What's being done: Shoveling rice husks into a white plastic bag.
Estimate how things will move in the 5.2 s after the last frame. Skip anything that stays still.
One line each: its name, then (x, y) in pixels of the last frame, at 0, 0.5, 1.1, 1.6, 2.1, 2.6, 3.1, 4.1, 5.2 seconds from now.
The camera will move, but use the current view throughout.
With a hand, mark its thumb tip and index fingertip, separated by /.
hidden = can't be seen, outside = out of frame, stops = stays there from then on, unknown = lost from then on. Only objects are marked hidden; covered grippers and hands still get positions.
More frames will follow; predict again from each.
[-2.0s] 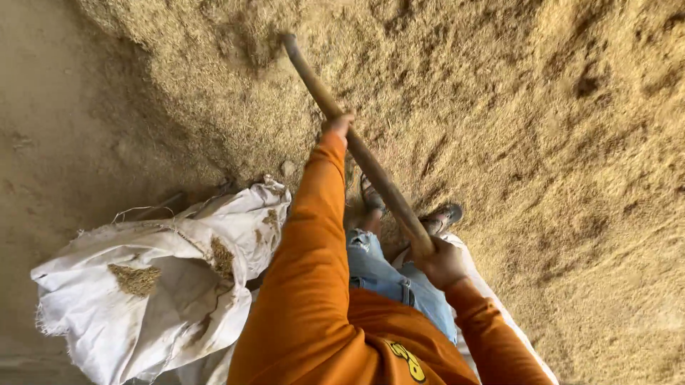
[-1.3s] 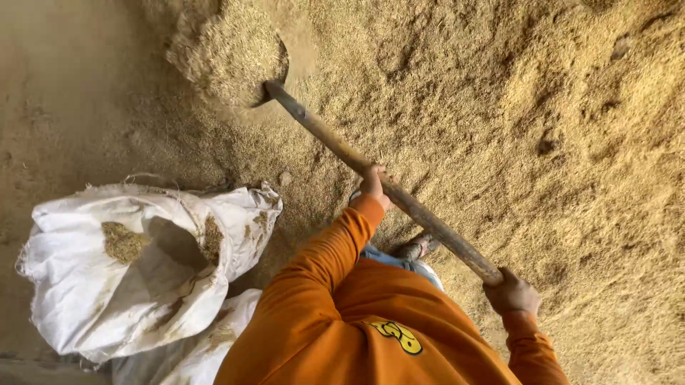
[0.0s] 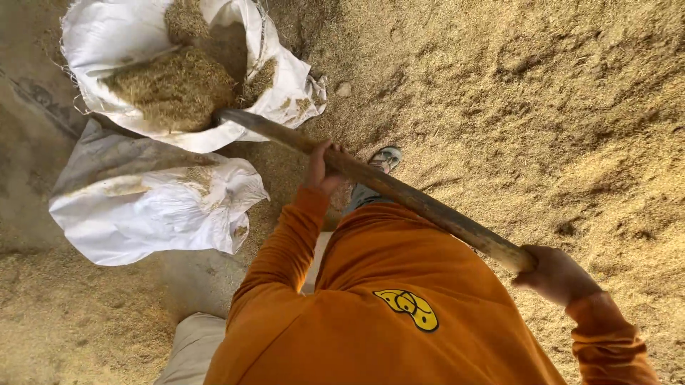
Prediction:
wooden-handled metal shovel: (310, 147) (319, 148) (337, 168) (439, 151) (460, 216) (435, 165) (441, 150) (409, 127) (367, 128)
left hand: (328, 139)/(330, 146) (348, 144)/(351, 153) (371, 170)/(371, 177) (460, 171)/(457, 175) (472, 235)/(467, 236) (448, 174)/(441, 179) (449, 169)/(442, 173) (451, 148)/(446, 149) (373, 126)/(376, 132)
right hand: (512, 282)/(514, 267) (517, 296)/(521, 288) (515, 302)/(529, 286) (497, 368)/(505, 362) outside (465, 330)/(469, 331) (477, 321)/(482, 316) (545, 305)/(559, 285) (538, 297)/(529, 290)

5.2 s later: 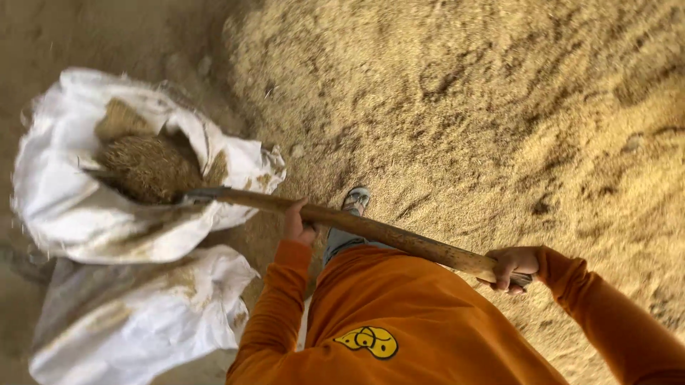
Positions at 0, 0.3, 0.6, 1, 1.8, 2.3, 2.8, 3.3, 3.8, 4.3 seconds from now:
wooden-handled metal shovel: (284, 205) (277, 193) (281, 202) (294, 151) (504, 91) outside outside (484, 58) (448, 103) (393, 149)
left hand: (296, 198)/(301, 201) (287, 187)/(297, 193) (294, 188)/(307, 193) (315, 142)/(332, 144) (516, 116)/(510, 119) (605, 28)/(588, 29) (517, 13)/(510, 18) (486, 63)/(478, 69) (462, 111)/(457, 115) (411, 146)/(409, 153)
right hand: (497, 288)/(490, 284) (478, 293)/(471, 284) (489, 264)/(478, 243) (484, 232)/(482, 211) (480, 292)/(485, 286) (494, 199)/(499, 198) (490, 212)/(497, 209) (496, 252)/(499, 253) (515, 291)/(519, 288) (566, 277)/(571, 268)

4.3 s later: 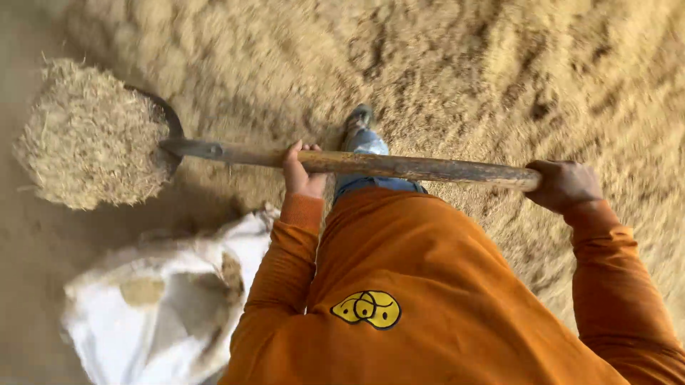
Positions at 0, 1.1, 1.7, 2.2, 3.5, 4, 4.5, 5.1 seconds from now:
wooden-handled metal shovel: (275, 159) (277, 232) (274, 233) (240, 236) (316, 10) (340, 60) (309, 34) (274, 52)
left hand: (296, 141)/(299, 149) (283, 207)/(293, 206) (283, 215)/(288, 211) (249, 210)/(266, 203) (336, 0)/(338, 15) (358, 48)/(357, 56) (339, 36)/(338, 46) (292, 41)/(295, 48)
right hand: (520, 183)/(523, 169) (492, 112)/(488, 97) (490, 92)/(490, 83) (477, 125)/(474, 105) (465, 131)/(482, 122) (485, 183)/(491, 177) unknown

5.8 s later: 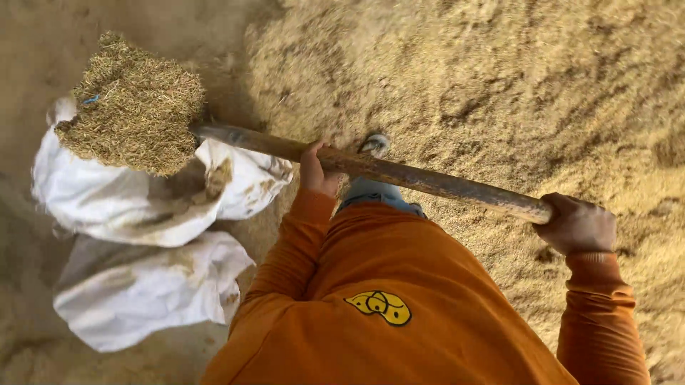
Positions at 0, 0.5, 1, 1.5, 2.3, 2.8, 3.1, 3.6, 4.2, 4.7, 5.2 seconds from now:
wooden-handled metal shovel: (298, 151) (243, 201) (242, 176) (268, 167) (453, 141) (413, 95) (418, 94) (383, 84) (350, 123) (325, 145) (296, 210)
left hand: (316, 140)/(323, 146) (259, 179)/(264, 181) (270, 166)/(267, 168) (293, 152)/(297, 156) (472, 149)/(468, 156) (434, 112)/(430, 120) (430, 102)/(429, 105) (397, 89)/(394, 97) (360, 117)/(356, 122) (345, 132)/(347, 135) (311, 189)/(312, 191)
right hand: (536, 208)/(542, 200) (470, 173)/(469, 165) (467, 193)/(462, 183) (505, 191)/(499, 170) (548, 305)/(553, 305) (512, 273)/(515, 274) (497, 270)/(496, 278) (483, 255)/(483, 260) (502, 244)/(504, 248) (531, 229)/(534, 224) (514, 189)/(518, 182)

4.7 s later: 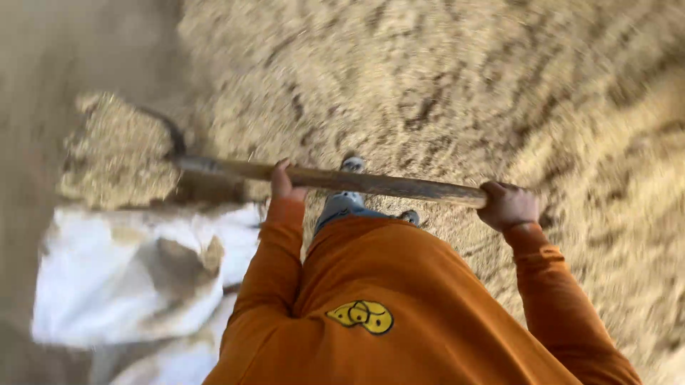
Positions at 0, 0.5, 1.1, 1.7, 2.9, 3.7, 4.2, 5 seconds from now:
wooden-handled metal shovel: (268, 173) (257, 243) (245, 250) (251, 193) (373, 152) (356, 135) (338, 135) (260, 165)
left hand: (288, 157)/(291, 160) (271, 219)/(273, 220) (263, 227)/(259, 237) (268, 174)/(273, 176) (397, 169)/(394, 174) (376, 143)/(374, 149) (364, 141)/(360, 147) (281, 147)/(283, 149)
right hand: (479, 197)/(482, 192) (453, 165)/(455, 158) (437, 187)/(424, 182) (459, 172)/(461, 151) (476, 280)/(483, 289) (461, 235)/(468, 247) (483, 203)/(488, 217) (455, 97)/(457, 100)

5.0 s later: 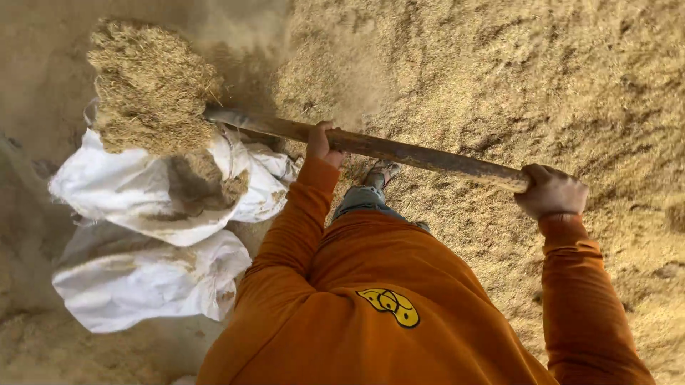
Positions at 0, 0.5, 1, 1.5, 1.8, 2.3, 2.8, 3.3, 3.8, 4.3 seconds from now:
wooden-handled metal shovel: (302, 133) (282, 166) (281, 182) (273, 188) (281, 217) (291, 187) (440, 100) (482, 136) (459, 123) (434, 106)
left hand: (330, 122)/(331, 125) (303, 147)/(305, 149) (306, 164)/(306, 166) (305, 172)/(302, 183) (301, 192)/(304, 198) (309, 166)/(312, 171) (463, 109)/(458, 115) (494, 160)/(490, 164) (479, 140)/(477, 145) (449, 121)/(446, 125)
right hand: (526, 176)/(526, 179) (494, 130)/(507, 133) (478, 163)/(477, 155) (484, 183)/(476, 176) (471, 150)/(473, 149) (506, 180)/(508, 174) (544, 281)/(549, 278) (587, 283)/(597, 288) (581, 260)/(589, 262) (530, 226)/(532, 232)

